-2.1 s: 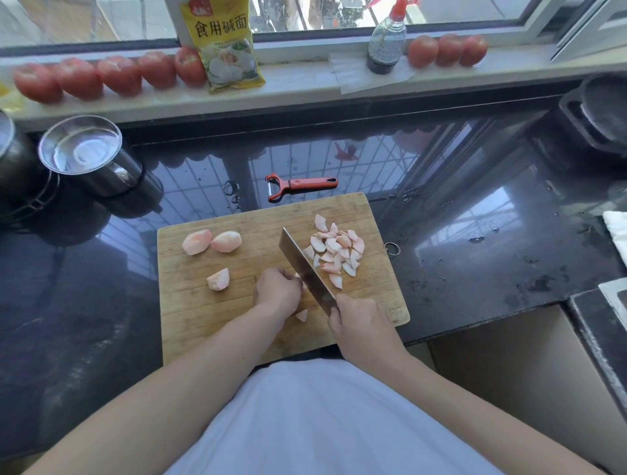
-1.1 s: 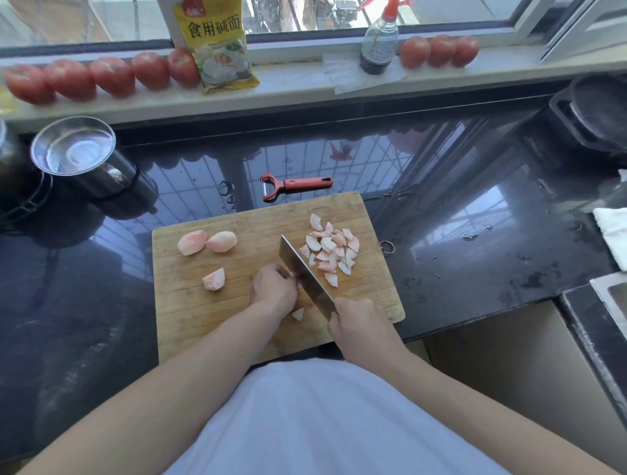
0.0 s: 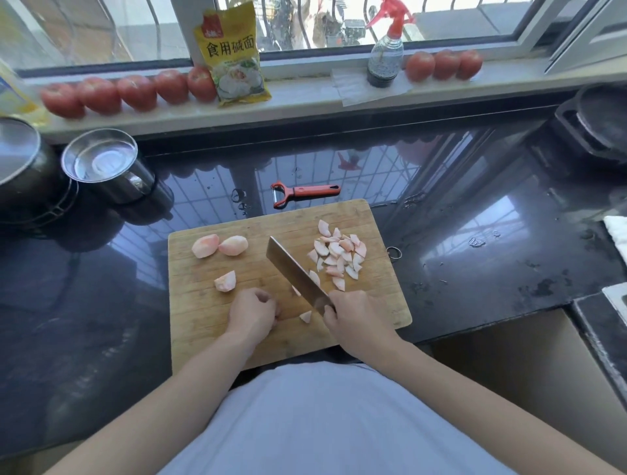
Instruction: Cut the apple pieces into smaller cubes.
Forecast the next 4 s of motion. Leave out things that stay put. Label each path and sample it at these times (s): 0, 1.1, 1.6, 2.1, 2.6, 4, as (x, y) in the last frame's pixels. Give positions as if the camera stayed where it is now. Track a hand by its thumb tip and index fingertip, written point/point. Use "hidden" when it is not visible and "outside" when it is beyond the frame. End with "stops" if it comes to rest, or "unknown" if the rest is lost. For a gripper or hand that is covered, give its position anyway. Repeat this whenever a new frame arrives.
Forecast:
steel cleaver with wooden handle: (298, 275) (331, 286) (312, 299) (314, 301) (311, 302) (309, 304)
left hand: (270, 298)/(276, 302) (303, 306)/(299, 317) (302, 306)/(299, 319) (303, 304)/(302, 309) (301, 308)/(301, 312) (298, 311)/(298, 316)
right hand: (330, 302)/(334, 315) (362, 315)/(367, 332) (344, 328)/(356, 341) (347, 332)/(355, 343) (348, 333)/(355, 344) (346, 336)/(350, 344)

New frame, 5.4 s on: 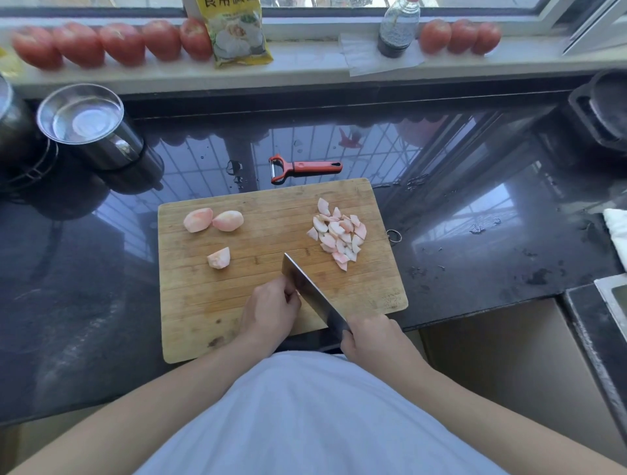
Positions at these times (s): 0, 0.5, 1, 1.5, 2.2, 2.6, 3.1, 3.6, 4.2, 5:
steel cleaver with wooden handle: (315, 295) (312, 294) (292, 265) (306, 277) (343, 270) (340, 285) (309, 258) (311, 273) (309, 271) (319, 272)
peeled apple chunk: (219, 259) (219, 259) (219, 259) (219, 259) (219, 259) (219, 259) (221, 259) (273, 292) (272, 290) (274, 300)
left hand: (290, 292)/(292, 296) (291, 292)/(291, 299) (294, 292)/(293, 299) (226, 278)/(235, 281) (326, 278)/(338, 288) (286, 238)/(307, 228) (233, 252)/(228, 248) (272, 285)/(270, 286) (249, 271)/(246, 280) (276, 291)/(267, 294)
right hand: (349, 330)/(352, 337) (349, 331)/(348, 333) (324, 297)/(326, 306) (345, 298)/(351, 308) (395, 293)/(375, 277) (402, 318)/(382, 298) (341, 291)/(342, 305) (342, 303)/(342, 323) (342, 302)/(344, 319) (350, 307)/(352, 322)

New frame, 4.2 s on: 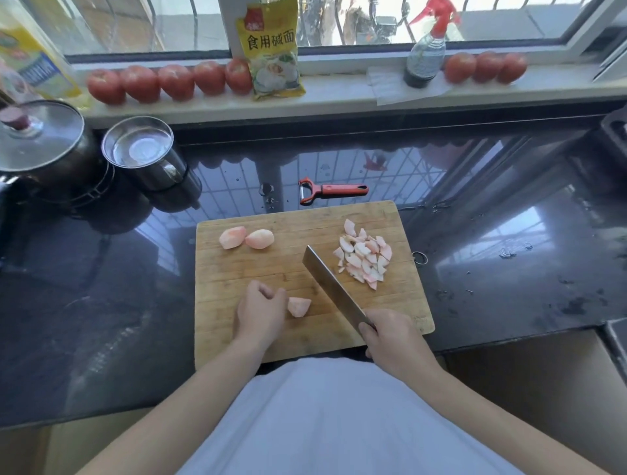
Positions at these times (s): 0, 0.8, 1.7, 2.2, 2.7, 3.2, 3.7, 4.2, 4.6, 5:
steel cleaver with wooden handle: (336, 290) (346, 291) (326, 298) (329, 310) (321, 294) (327, 308) (319, 306) (322, 302) (330, 312) (333, 317)
peeled apple chunk: (299, 307) (301, 317) (313, 310) stops
left hand: (278, 288)/(275, 297) (303, 308)/(294, 310) (310, 304)/(306, 312) (317, 306)/(312, 313) (313, 303)/(309, 313) (315, 304)/(306, 315) (316, 305)/(308, 314) (315, 310)/(307, 316) (316, 307)/(311, 316) (315, 303)/(309, 313)
right hand: (369, 322)/(370, 339) (376, 327)/(378, 343) (363, 332)/(368, 344) (378, 350)/(375, 353) (357, 327)/(353, 332) (371, 342)/(375, 351) (375, 363)/(371, 357) (360, 336)/(363, 344) (372, 345)/(370, 349) (388, 370)/(383, 363)

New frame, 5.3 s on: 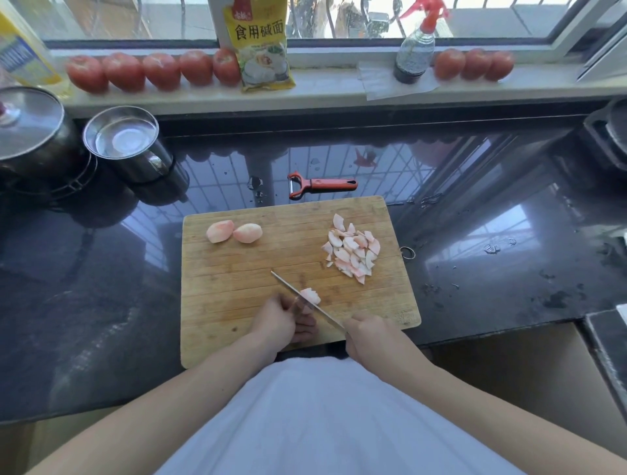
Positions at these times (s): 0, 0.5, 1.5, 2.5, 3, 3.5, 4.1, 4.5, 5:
steel cleaver with wooden handle: (310, 302) (314, 296) (300, 301) (310, 304) (306, 307) (305, 297) (305, 303) (328, 282) (354, 261)
peeled apple chunk: (302, 305) (301, 307) (299, 307) (298, 305) (294, 303) (290, 301) (293, 303) (305, 299) (336, 280)
left hand: (305, 300)/(299, 306) (300, 303)/(300, 311) (289, 315)/(297, 308) (302, 300)/(292, 312) (292, 306)/(292, 309) (295, 303)/(289, 311) (291, 304)/(288, 308) (286, 293)/(283, 302) (316, 278)/(328, 275)
right hand: (364, 363)/(363, 349) (352, 330)/(353, 336) (357, 360)/(352, 345) (359, 337)/(365, 346) (350, 342)/(352, 342) (344, 327)/(349, 333) (344, 328)/(350, 335) (356, 317)/(362, 332) (378, 299)/(384, 319)

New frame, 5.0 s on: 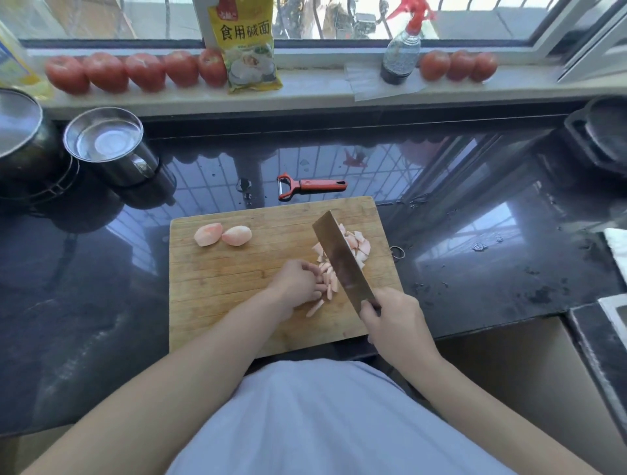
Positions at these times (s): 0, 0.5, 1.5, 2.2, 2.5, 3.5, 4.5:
steel cleaver with wooden handle: (345, 262) (317, 309) (342, 272) (319, 266) (286, 295) (313, 276) (310, 296)
pale oval peeled apple wedge: (237, 235) (237, 235) (242, 235) (267, 308) (272, 306) (279, 298) (297, 300)
left hand: (307, 280)/(319, 277) (208, 279)/(219, 270) (229, 236)/(246, 229) (257, 308)/(257, 308) (275, 312)/(265, 314) (222, 289)/(212, 302) (296, 304)/(298, 307)
right hand: (369, 300)/(375, 319) (359, 325)/(363, 332) (384, 309)/(374, 297) (347, 298)/(345, 306) (337, 333)/(331, 333) (341, 310)/(345, 321) (343, 328)/(344, 335)

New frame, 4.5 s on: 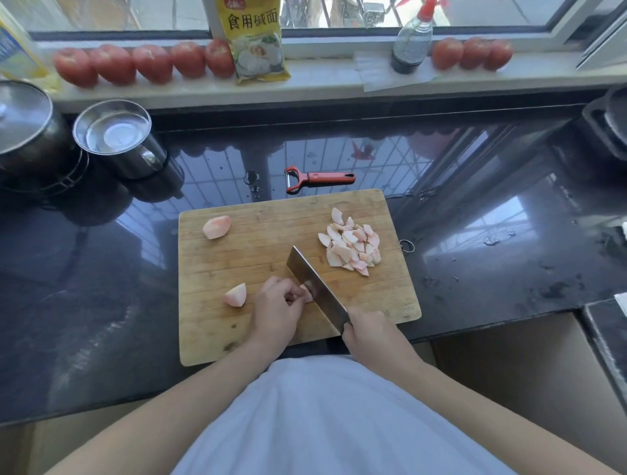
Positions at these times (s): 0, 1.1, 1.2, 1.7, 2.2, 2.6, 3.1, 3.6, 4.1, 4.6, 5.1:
steel cleaver with wooden handle: (318, 289) (318, 288) (322, 291) (317, 295) (317, 287) (323, 299) (297, 276) (321, 297) (326, 306) (318, 295) (323, 308)
left hand: (304, 297)/(306, 300) (298, 297)/(296, 302) (300, 296)/(297, 302) (301, 295)/(302, 300) (298, 296)/(295, 301) (297, 294)/(295, 302) (298, 296)/(300, 303) (296, 295)/(296, 301) (294, 295)/(297, 304) (289, 295)/(289, 304) (288, 299)/(291, 307)
right hand: (352, 322)/(352, 329) (355, 326)/(355, 329) (358, 330)/(358, 332) (359, 331)/(357, 336) (352, 325)/(353, 329) (361, 335)/(357, 336) (336, 312)/(335, 316) (357, 336)/(354, 337) (372, 342)/(368, 348) (359, 331)/(363, 337) (371, 343)/(365, 342)

